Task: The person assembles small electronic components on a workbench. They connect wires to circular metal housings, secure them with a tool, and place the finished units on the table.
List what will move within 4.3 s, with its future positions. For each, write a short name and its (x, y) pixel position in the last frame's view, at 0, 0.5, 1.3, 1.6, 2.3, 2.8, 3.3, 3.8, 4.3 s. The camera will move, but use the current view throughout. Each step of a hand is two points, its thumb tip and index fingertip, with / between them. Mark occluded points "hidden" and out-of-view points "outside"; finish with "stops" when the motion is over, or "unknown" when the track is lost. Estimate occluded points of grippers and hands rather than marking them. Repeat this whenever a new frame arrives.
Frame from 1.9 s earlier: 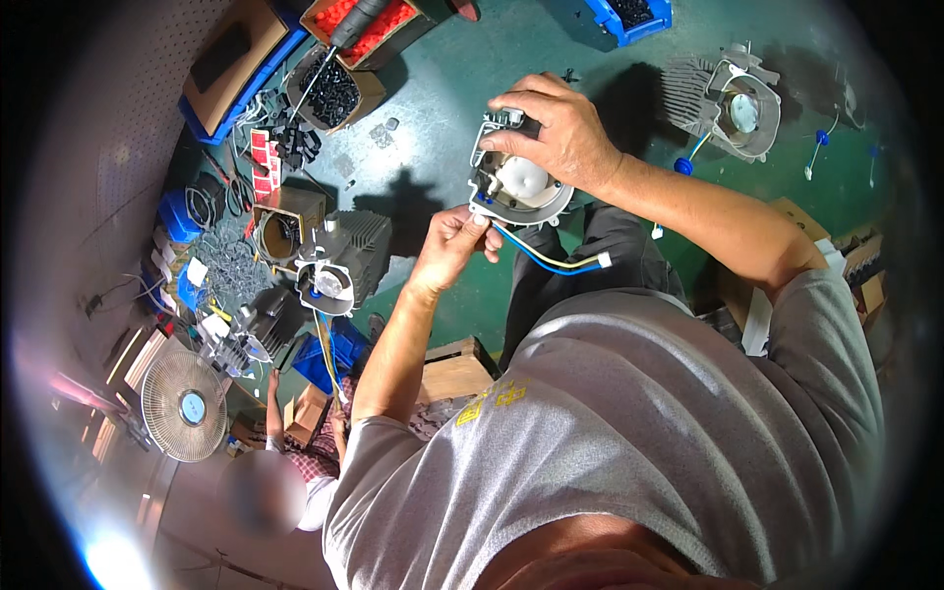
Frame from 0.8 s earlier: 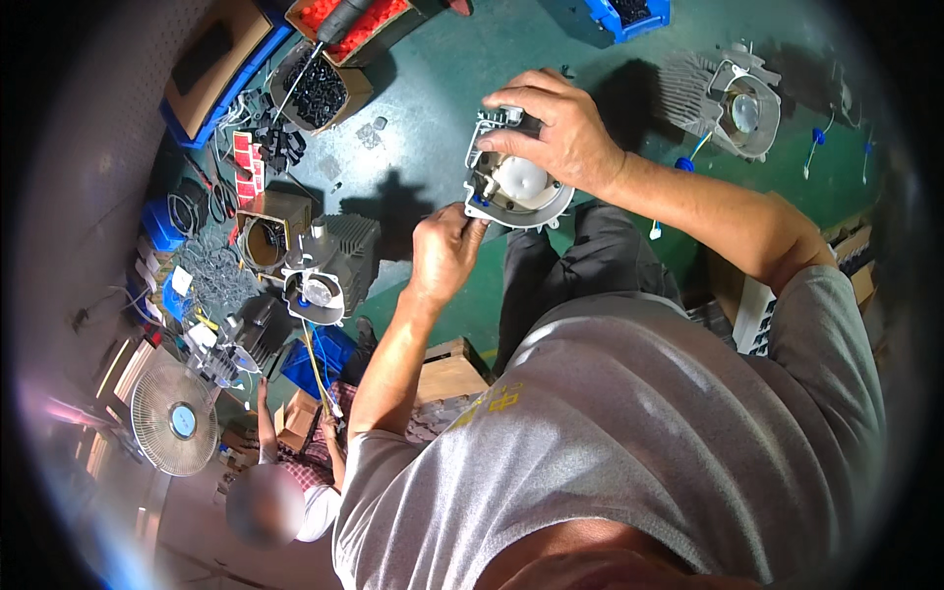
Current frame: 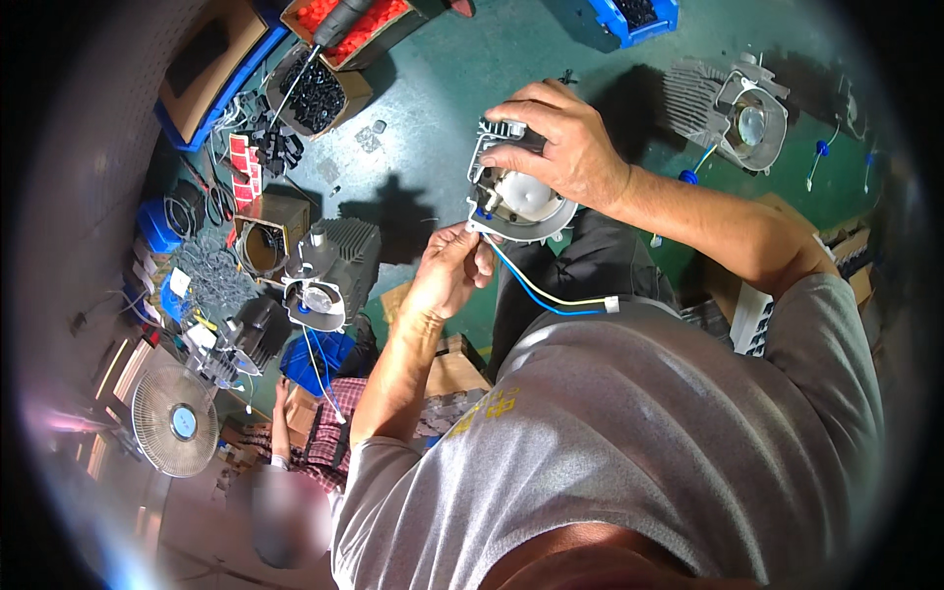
left hand: (474, 225)/(492, 243) (477, 230)/(492, 247) (487, 231)/(476, 242) (478, 224)/(488, 240) (485, 224)/(471, 228) (484, 224)/(479, 228) (481, 225)/(492, 237) (470, 225)/(489, 235) (490, 232)/(498, 240)

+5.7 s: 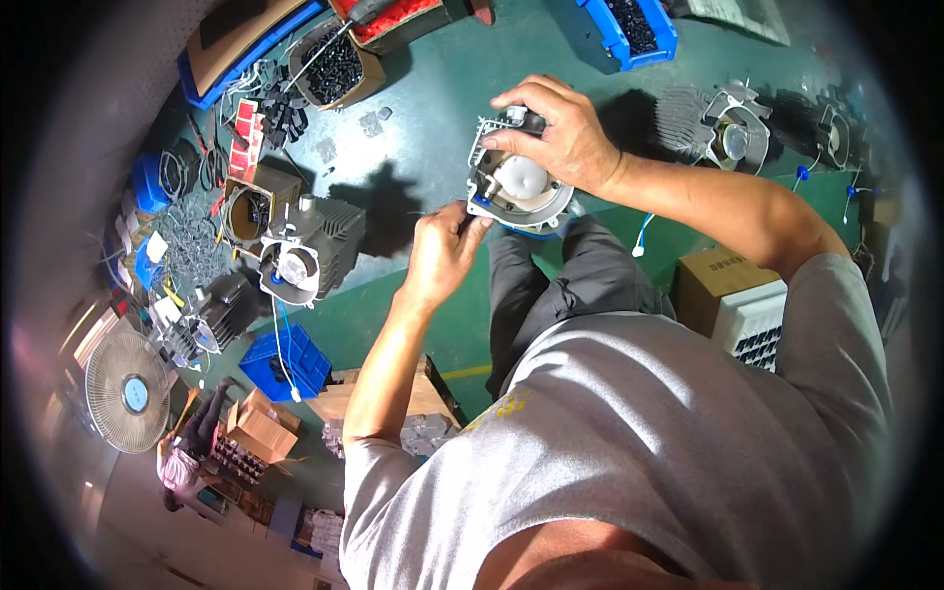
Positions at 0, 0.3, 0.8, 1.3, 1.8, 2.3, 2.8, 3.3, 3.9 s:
left hand: (483, 220)/(468, 225) (479, 218)/(489, 236) (466, 215)/(486, 225) (473, 247)/(482, 254) (644, 192)/(636, 171) (654, 156)/(654, 158) (658, 132)/(650, 127) (662, 131)/(659, 129) (670, 144)/(669, 145)
right hand: (493, 145)/(503, 109) (493, 147)/(496, 110) (490, 146)/(497, 110) (566, 167)/(571, 140) (642, 204)/(632, 195) (665, 217)/(666, 217) (674, 230)/(675, 226) (739, 111)/(741, 86) (701, 76)/(695, 43)

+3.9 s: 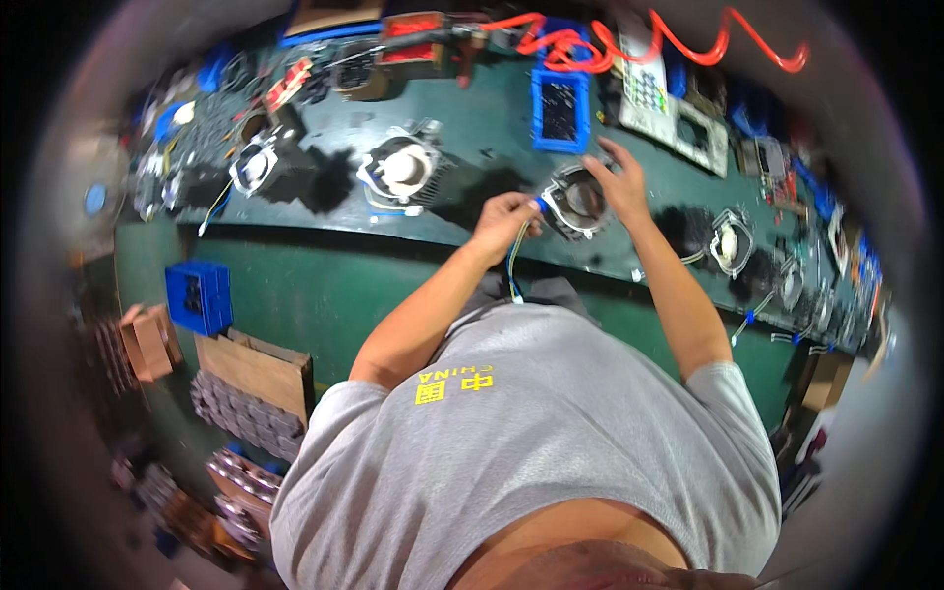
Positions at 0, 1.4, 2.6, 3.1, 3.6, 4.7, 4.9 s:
left hand: (537, 203)/(540, 208) (523, 227)/(520, 216) (518, 221)/(520, 224) (519, 213)/(522, 218) (522, 227)/(514, 236) (524, 218)/(527, 232) (527, 221)/(524, 233)
right hand: (587, 160)/(600, 140) (573, 171)/(577, 161) (571, 173)/(580, 160) stops

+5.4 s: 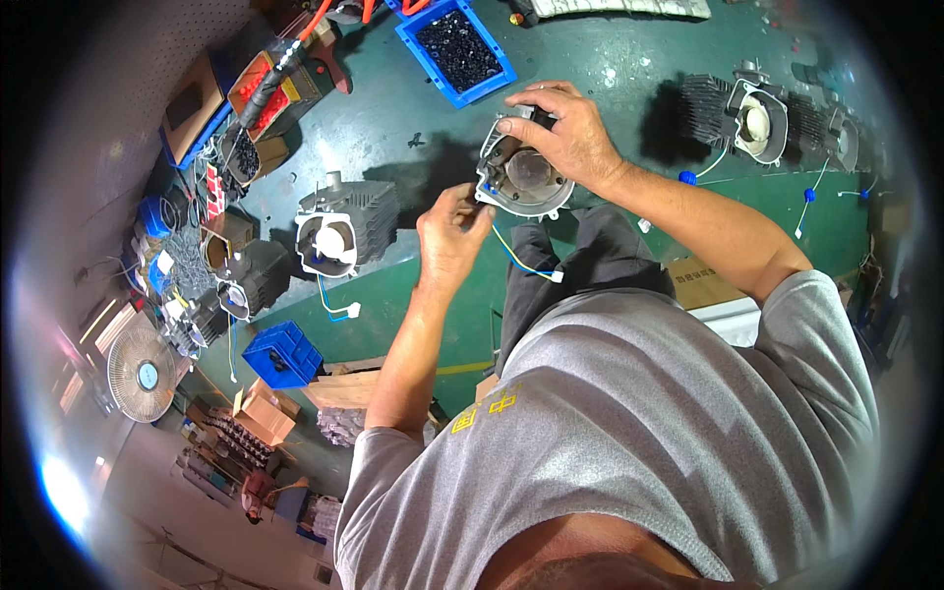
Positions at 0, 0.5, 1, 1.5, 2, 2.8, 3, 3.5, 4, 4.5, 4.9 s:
finned metal housing with gray core and wire lead: (525, 170) (521, 171) (520, 174) (522, 172) (521, 172) (528, 163) (526, 164) (537, 155) (539, 155) (556, 154) (549, 162)
left hand: (490, 207)/(476, 188) (486, 205)/(481, 197) (482, 207)/(477, 199) (484, 202)/(481, 193) (485, 201)/(481, 189) (491, 189)/(485, 175) (491, 190)/(484, 173) (498, 180)/(493, 167) (344, 206)/(315, 176) (263, 180)/(241, 190) (264, 202)/(261, 203)
right hand: (506, 130)/(514, 105) (508, 130)/(512, 105) (507, 131)/(512, 105) (507, 128)/(515, 104) (507, 127)/(516, 103) (520, 120)/(525, 100) (519, 121)/(524, 100) (525, 109)/(530, 95) (532, 109)/(533, 94) (555, 106)/(555, 90) (548, 110)/(548, 92)

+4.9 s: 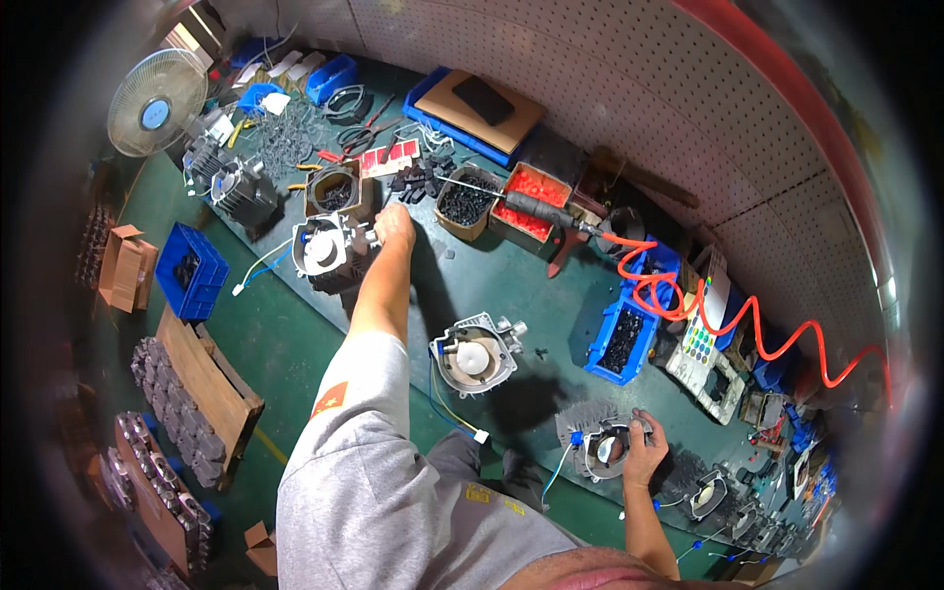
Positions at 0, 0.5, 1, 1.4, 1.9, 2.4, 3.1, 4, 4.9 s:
red T-handle hex key: hidden hidden (402, 155) (461, 332) (546, 444) (544, 467) (553, 401) (585, 400) (581, 403)
left hand: (397, 216)/(392, 212) (433, 214)/(428, 214) (433, 206)/(427, 202) (551, 321)/(547, 302) (600, 461)/(597, 445) (590, 487)/(583, 449) (580, 431)/(580, 423) (606, 430)/(592, 424) (599, 431)/(589, 425)
right hand: (634, 423)/(640, 413) (640, 429)/(646, 419) (634, 417)/(637, 409) (623, 410)/(633, 401) stops

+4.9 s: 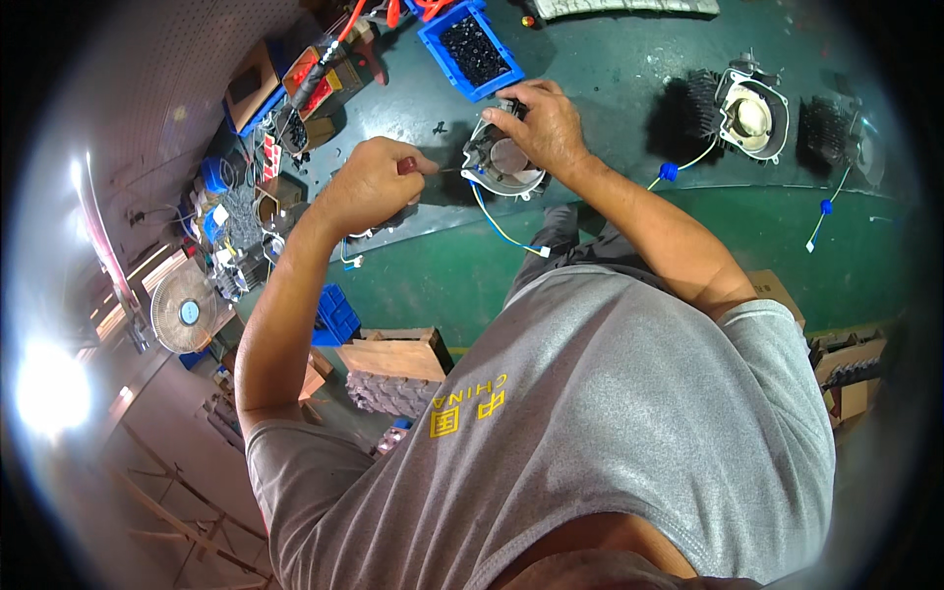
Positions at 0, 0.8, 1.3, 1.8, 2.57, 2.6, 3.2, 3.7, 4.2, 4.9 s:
red T-handle hex key: (410, 165) (445, 118) stops
left hand: (411, 181)/(427, 174) (447, 165)/(436, 150) (478, 179)/(478, 173) (483, 181)/(477, 172) (476, 181)/(480, 171) (475, 181)/(481, 172) (484, 187)/(483, 199) (483, 195)/(481, 193) (478, 188)/(486, 204) (492, 198)/(487, 203)

